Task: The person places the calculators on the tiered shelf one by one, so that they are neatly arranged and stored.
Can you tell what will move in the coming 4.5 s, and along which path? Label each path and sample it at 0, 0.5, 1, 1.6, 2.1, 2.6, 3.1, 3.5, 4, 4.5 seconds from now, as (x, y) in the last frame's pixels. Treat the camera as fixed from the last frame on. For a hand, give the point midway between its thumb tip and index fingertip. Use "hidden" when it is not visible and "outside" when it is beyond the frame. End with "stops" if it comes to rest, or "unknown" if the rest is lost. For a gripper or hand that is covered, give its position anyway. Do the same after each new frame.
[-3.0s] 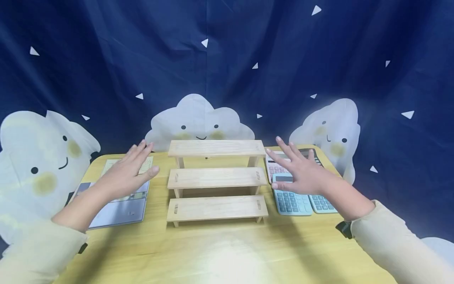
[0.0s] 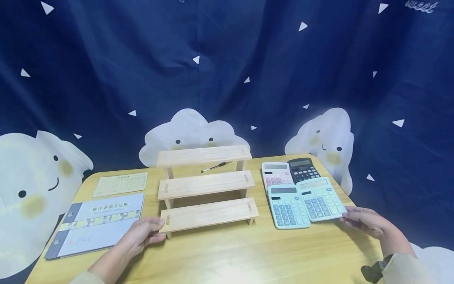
light blue calculator: (321, 199) (320, 191) (292, 190) (268, 203) (245, 212) (234, 212) (236, 211) (234, 207) (231, 205) (231, 204)
right hand: (343, 215) (345, 207) (320, 204) (296, 216) (272, 222) (257, 225) (256, 225) (253, 220) (248, 218) (247, 218)

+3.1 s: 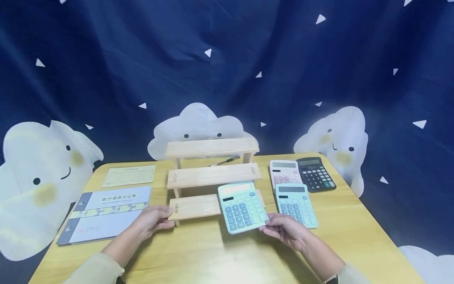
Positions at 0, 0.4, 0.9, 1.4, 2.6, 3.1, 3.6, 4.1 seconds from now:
light blue calculator: (243, 207) (241, 204) (237, 200) stops
right hand: (263, 223) (260, 218) (254, 215) (253, 215) (306, 212) (311, 232) (312, 232) (316, 225)

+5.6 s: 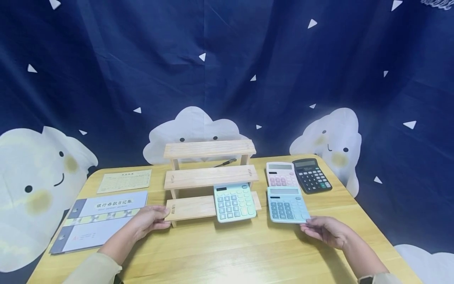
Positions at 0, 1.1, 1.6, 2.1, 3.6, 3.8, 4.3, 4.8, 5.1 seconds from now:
light blue calculator: (287, 205) (234, 201) (207, 211) (194, 211) (194, 206) stops
right hand: (306, 223) (254, 220) (227, 229) (213, 230) (211, 224) (210, 231) (266, 203) (316, 178) (324, 185)

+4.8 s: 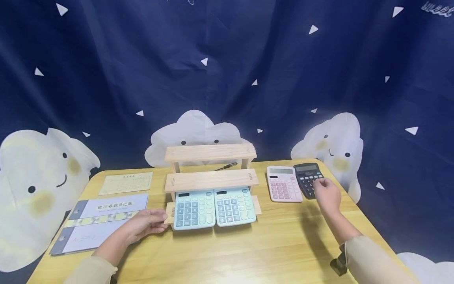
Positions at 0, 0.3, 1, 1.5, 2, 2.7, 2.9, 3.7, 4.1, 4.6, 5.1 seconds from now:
black calculator: (310, 180) (311, 179) hidden hidden (311, 177) (311, 173) (311, 168) (285, 161) (275, 165) (254, 176) (240, 182)
right hand: (317, 183) (326, 190) unknown

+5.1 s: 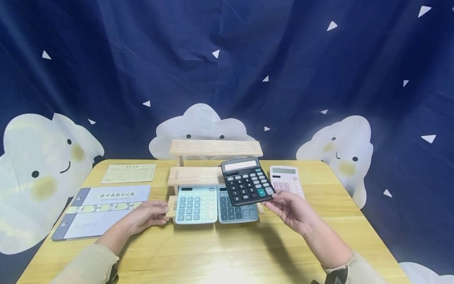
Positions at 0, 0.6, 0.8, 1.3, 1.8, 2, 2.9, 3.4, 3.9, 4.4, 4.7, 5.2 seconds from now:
black calculator: (248, 181) (239, 179) (238, 177) (235, 172) stops
right hand: (271, 196) (257, 193) (255, 193) (250, 187) (252, 190) (250, 190) (249, 189) (249, 189) (248, 188) (251, 190) (264, 192) (291, 189)

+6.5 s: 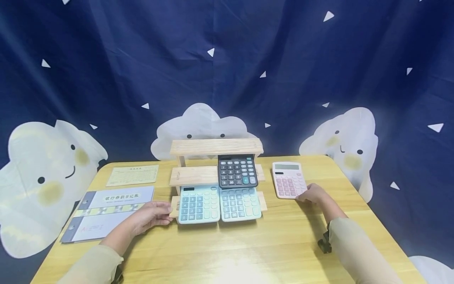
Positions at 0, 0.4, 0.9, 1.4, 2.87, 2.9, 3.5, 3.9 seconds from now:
pink calculator: (289, 180) (290, 180) (288, 177) (288, 178) (239, 168) (236, 168) (204, 183) (197, 180)
three-tier wooden shelf: (213, 174) (213, 174) (213, 175) (213, 175) (208, 175) (206, 175) (216, 149) (217, 148)
right hand: (301, 200) (299, 201) (304, 192) (303, 190) (261, 184) (257, 185) (224, 199) (214, 197)

